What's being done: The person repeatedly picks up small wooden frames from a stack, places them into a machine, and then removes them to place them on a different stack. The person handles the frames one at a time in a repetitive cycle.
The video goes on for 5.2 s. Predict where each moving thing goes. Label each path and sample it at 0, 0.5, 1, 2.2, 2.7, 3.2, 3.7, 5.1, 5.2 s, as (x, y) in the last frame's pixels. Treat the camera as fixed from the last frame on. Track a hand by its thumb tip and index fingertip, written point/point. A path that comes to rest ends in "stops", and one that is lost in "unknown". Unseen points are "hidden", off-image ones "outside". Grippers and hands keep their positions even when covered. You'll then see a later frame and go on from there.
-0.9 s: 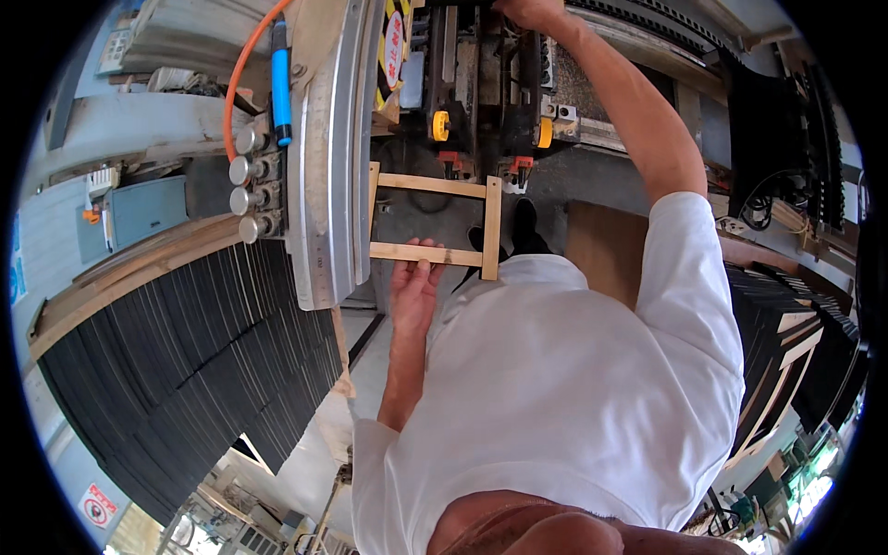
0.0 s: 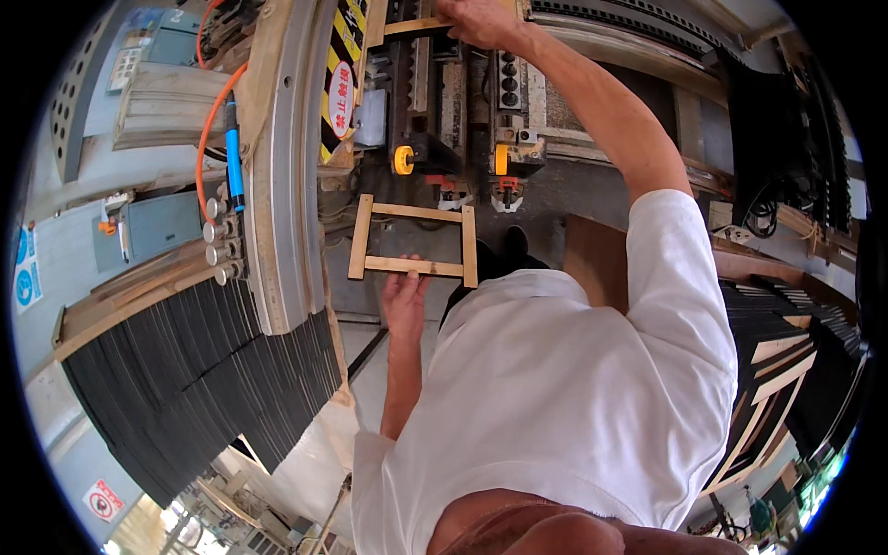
small wooden frame: (412, 240) (409, 257) (355, 341) (229, 456) (239, 456) stops
small wooden frame: (433, 17) outside outside (446, 20) (446, 20) (446, 20) (456, 6) (454, 156) (448, 189)
small wooden frame: (763, 408) (763, 408) (763, 408) (763, 408) (763, 408) (763, 408) (767, 437) (463, 36) (450, 23)
left hand: (412, 272)/(406, 256) (419, 280)/(413, 267) (377, 361)/(364, 349) (243, 446)/(228, 447) (249, 445)/(233, 448) (447, 260)/(447, 241) (439, 20)/(448, 30) (452, 186)/(451, 165) (445, 221)/(444, 199)
right hand: (456, 32)/(452, 17) (453, 26)/(443, 8) (462, 18)/(453, 1) (412, 286)/(411, 275) (476, 334)/(474, 326) (719, 470)/(741, 475) (708, 477)/(725, 476) (473, 66)/(468, 50) (468, 54)/(462, 39)

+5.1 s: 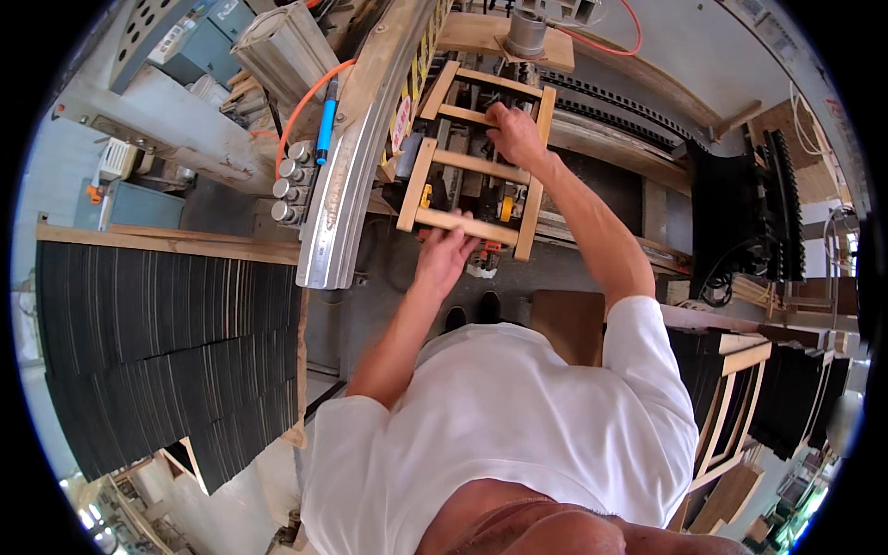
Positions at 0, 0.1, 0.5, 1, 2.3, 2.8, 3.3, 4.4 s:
small wooden frame: (472, 197) (463, 222) (442, 260) (416, 268) (379, 309) (248, 457) (177, 498) (178, 438)
small wooden frame: (488, 107) (480, 95) (473, 88) (476, 80) (475, 75) (478, 85) stops
left hand: (457, 229)/(458, 213) (447, 258)/(448, 240) (424, 302)/(422, 285) (405, 304)/(401, 291) (379, 340)/(369, 329) (242, 493)/(236, 476) (177, 503)/(175, 488) (176, 451)/(184, 449)
right hand: (492, 133)/(492, 119) (489, 123)/(487, 109) (479, 109)/(475, 99) (481, 100)/(473, 90) (478, 102)/(477, 89) (420, 182)/(424, 170) (364, 376)/(358, 367) (406, 367)/(403, 356)

